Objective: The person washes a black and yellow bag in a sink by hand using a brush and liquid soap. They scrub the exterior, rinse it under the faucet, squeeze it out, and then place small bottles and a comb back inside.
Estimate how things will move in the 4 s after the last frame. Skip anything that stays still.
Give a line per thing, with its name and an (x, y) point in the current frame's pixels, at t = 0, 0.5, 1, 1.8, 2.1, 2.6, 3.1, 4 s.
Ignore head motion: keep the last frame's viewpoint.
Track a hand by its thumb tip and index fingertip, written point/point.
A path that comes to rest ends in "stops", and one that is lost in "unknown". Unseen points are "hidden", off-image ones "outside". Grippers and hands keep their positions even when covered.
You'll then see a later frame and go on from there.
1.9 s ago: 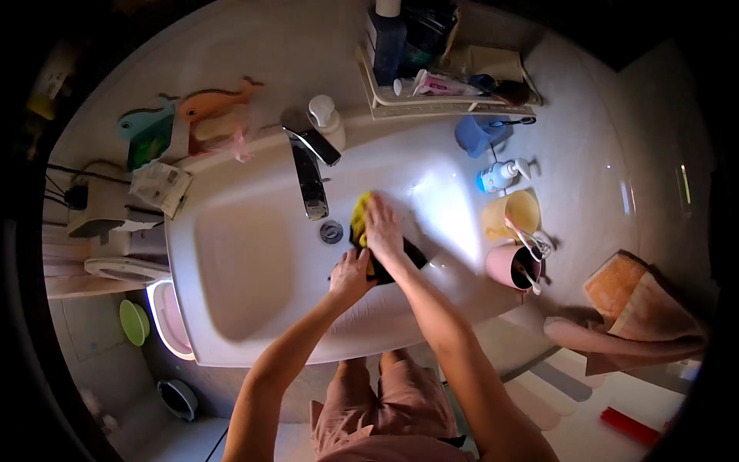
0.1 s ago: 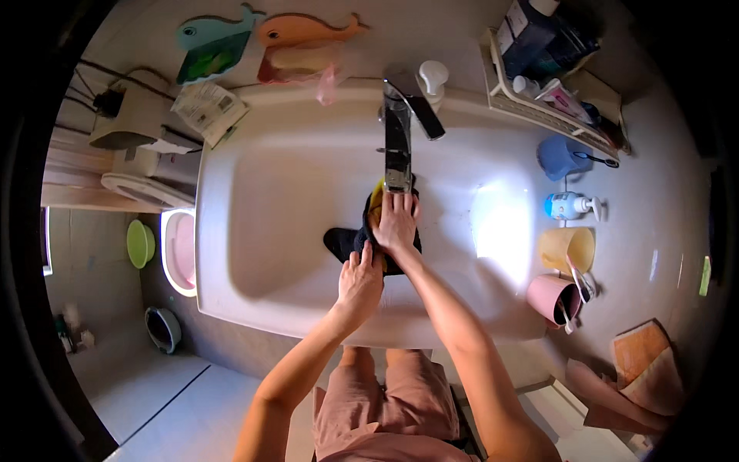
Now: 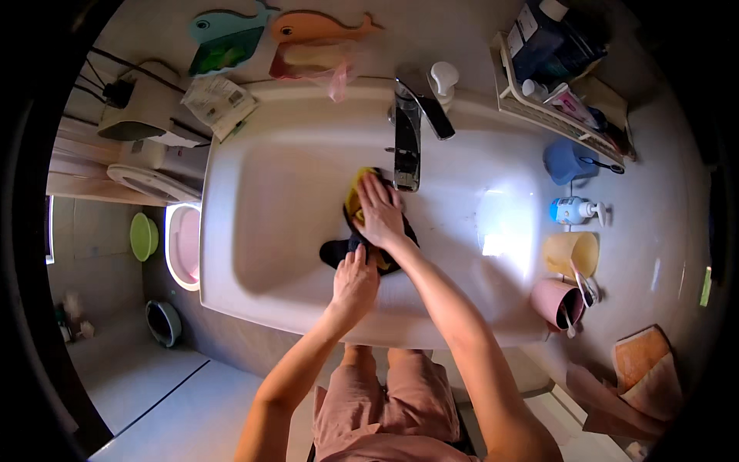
yellow and black cloth: (367, 225) (354, 239) (348, 236) (453, 278) (402, 276) (468, 273) (377, 233) (439, 245)
left hand: (374, 271)/(370, 257) (330, 273)/(325, 274) (303, 258)/(301, 259) (399, 293)/(399, 290) (342, 288)/(335, 288) (427, 294)/(426, 291) (334, 272)/(335, 272) (400, 264)/(399, 262)
right hand: (357, 215)/(365, 178) (339, 232)/(325, 229) (341, 239)/(325, 219) (423, 286)/(425, 263) (359, 289)/(367, 268) (451, 277)/(452, 260) (345, 234)/(340, 220) (417, 233)/(416, 220)

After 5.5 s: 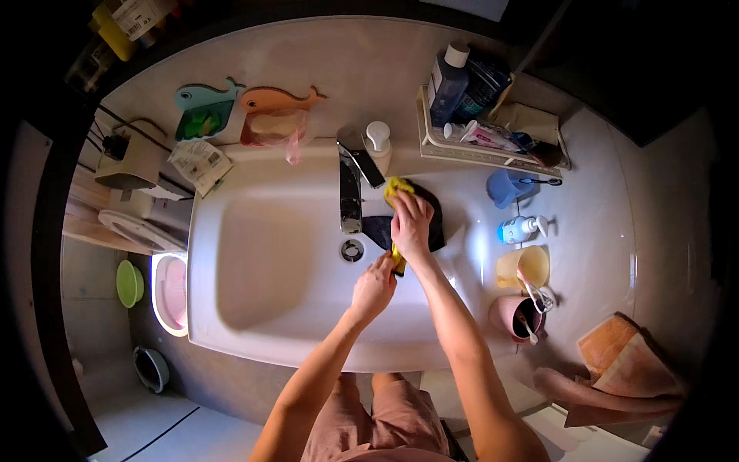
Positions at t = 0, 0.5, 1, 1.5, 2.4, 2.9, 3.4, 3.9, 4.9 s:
yellow and black cloth: (406, 222) (390, 266) (299, 293) (335, 281) (378, 275) (341, 275) (349, 288) (362, 290) (350, 271)
left hand: (391, 271)/(390, 260) (339, 268)/(343, 263) (269, 242)/(268, 232) (278, 267)/(280, 254) (385, 308)/(370, 244) (324, 256)/(335, 235) (312, 266)/(317, 243) (333, 258)/(330, 242) (344, 282)/(353, 279)
right hand: (398, 211)/(395, 194) (411, 276)/(414, 253) (334, 282)/(331, 270) (362, 310)/(352, 266) (373, 273)/(368, 243) (367, 248)/(351, 253) (341, 285)/(343, 291) (377, 288)/(367, 302) (374, 246)/(372, 238)

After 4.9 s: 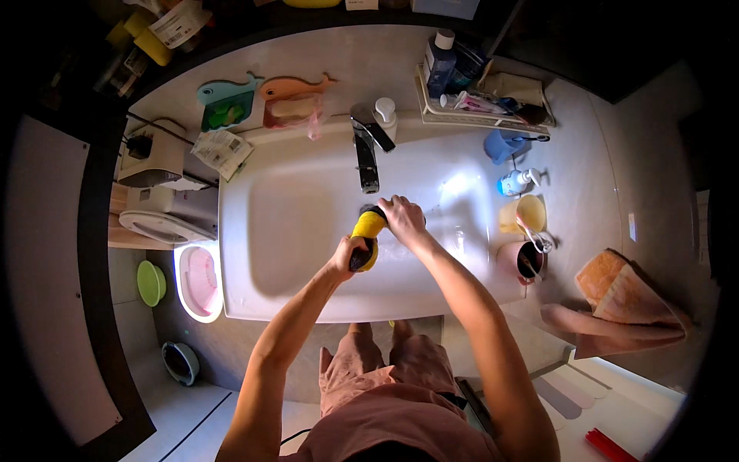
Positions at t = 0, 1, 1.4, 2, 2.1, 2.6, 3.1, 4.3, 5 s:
yellow and black cloth: (368, 232) (393, 259) (397, 257) (397, 246) (398, 251) (387, 236) (386, 226) (397, 267) (379, 234)
left hand: (364, 243)/(372, 240) (365, 216)/(366, 211) (363, 215)/(365, 210) (390, 256)/(359, 215) (388, 241)/(357, 208) (360, 232)/(370, 212) (384, 248)/(390, 244) (370, 224)/(379, 220) (367, 243)/(356, 238)
right hand: (388, 209)/(385, 201) (416, 270)/(407, 247) (418, 281)/(420, 247) (412, 234)/(394, 251) (414, 244)/(398, 267) (410, 255)/(406, 225) (409, 214)/(409, 199) (405, 273)/(390, 277) (404, 234)/(384, 199)

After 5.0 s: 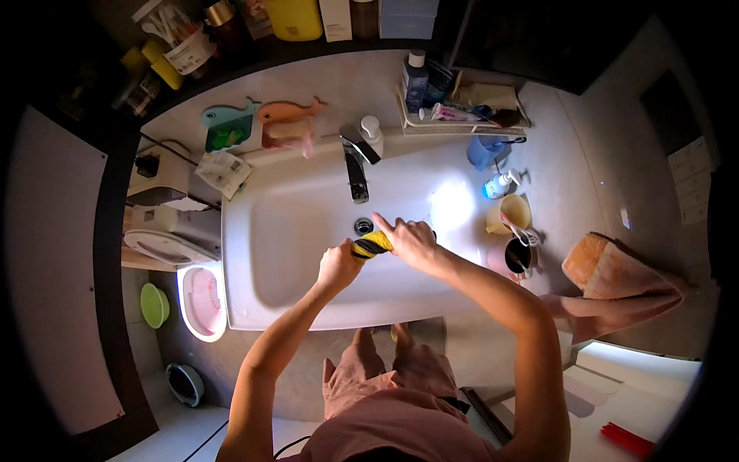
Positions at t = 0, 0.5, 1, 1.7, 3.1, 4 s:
yellow and black cloth: (374, 244) (374, 240) (370, 240) (427, 235) (286, 305) (265, 246)
left hand: (363, 253)/(353, 249) (381, 258)/(379, 261) (377, 257)/(376, 257) (368, 262)/(362, 245) (274, 314)/(273, 307) (265, 305)/(261, 298)
right hand: (397, 242)/(377, 210) (388, 224)/(385, 214) (375, 235)/(380, 221) (422, 248)/(438, 230) (287, 308)/(268, 295) (261, 245)/(251, 239)

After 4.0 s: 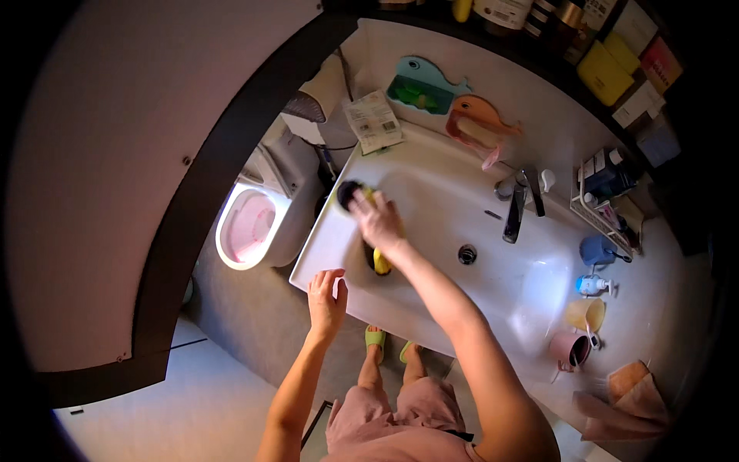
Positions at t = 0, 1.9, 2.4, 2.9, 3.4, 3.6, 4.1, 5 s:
yellow and black cloth: (367, 219) (540, 228) (541, 232) (555, 295) (527, 284) (536, 273) (535, 241) (508, 299)
white pump bottle: (547, 181) (547, 181) (547, 181) (547, 181) (514, 284) (512, 278) (476, 270) (543, 208)
left hand: (341, 280)/(342, 271) (486, 224)/(491, 217) (496, 215)/(502, 205) (473, 280)/(492, 280) (498, 285)/(495, 265) (488, 282)/(481, 262) (456, 274)/(442, 261) (537, 207)/(524, 201)
right hand: (364, 216)/(356, 204) (527, 184)/(532, 161) (529, 221)/(536, 197) (553, 291)/(565, 271) (520, 288)/(526, 267) (532, 265)/(540, 242) (528, 221)/(544, 204) (509, 294)/(516, 275)

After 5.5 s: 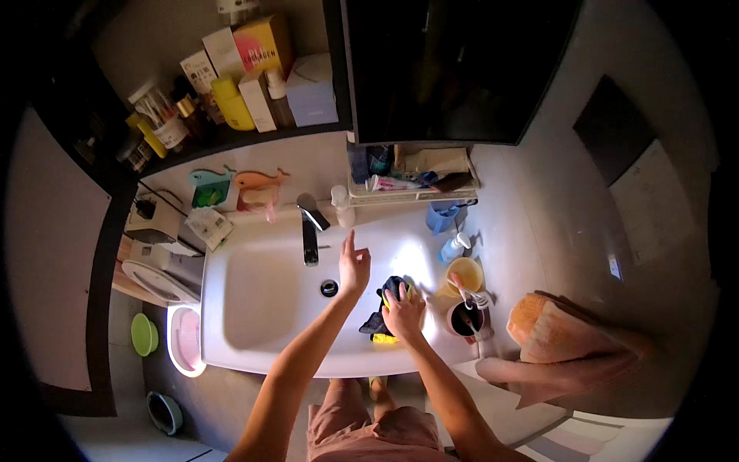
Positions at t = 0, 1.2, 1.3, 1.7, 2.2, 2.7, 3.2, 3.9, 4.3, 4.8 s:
blue mouthwash bottle with white cap: (358, 162) (304, 226) (307, 264) (309, 310) stops
blue, white and pink toothpaste tube: (394, 184) (392, 201) (380, 210) (351, 292) (341, 297) hidden hidden hidden hidden hidden
large beige tube: (439, 161) (439, 161) (439, 161) (439, 161) (439, 161) (411, 157) (431, 219) (361, 284) stops
dark blue face wash tube: (380, 159) (380, 159) (380, 159) (380, 159) (380, 159) (380, 159) (391, 164) (365, 268) (363, 298) (363, 298)
small cream tube: hidden hidden hidden hidden hidden hidden (438, 165) (438, 165) (421, 162) (417, 178)
teal and white patterned tube: hidden hidden hidden hidden hidden hidden hidden (398, 187) (398, 187) (383, 187)
left hand: (359, 244)/(345, 226) (336, 226)/(332, 232) (341, 262)/(333, 268) (333, 302)/(321, 304) (311, 315)/(304, 299) (373, 182)/(354, 162) (398, 172)/(378, 153) (358, 277)/(356, 263) (372, 217)/(370, 207) (385, 186)/(369, 178)
right hand: (383, 301)/(386, 283) (411, 228)/(415, 219) (403, 247)/(407, 238) (362, 295)/(362, 293) (389, 233)/(390, 224) (401, 160)/(413, 165) (422, 221)/(417, 222) (422, 181)/(427, 174) (420, 166)/(429, 153) (419, 188)/(429, 170)

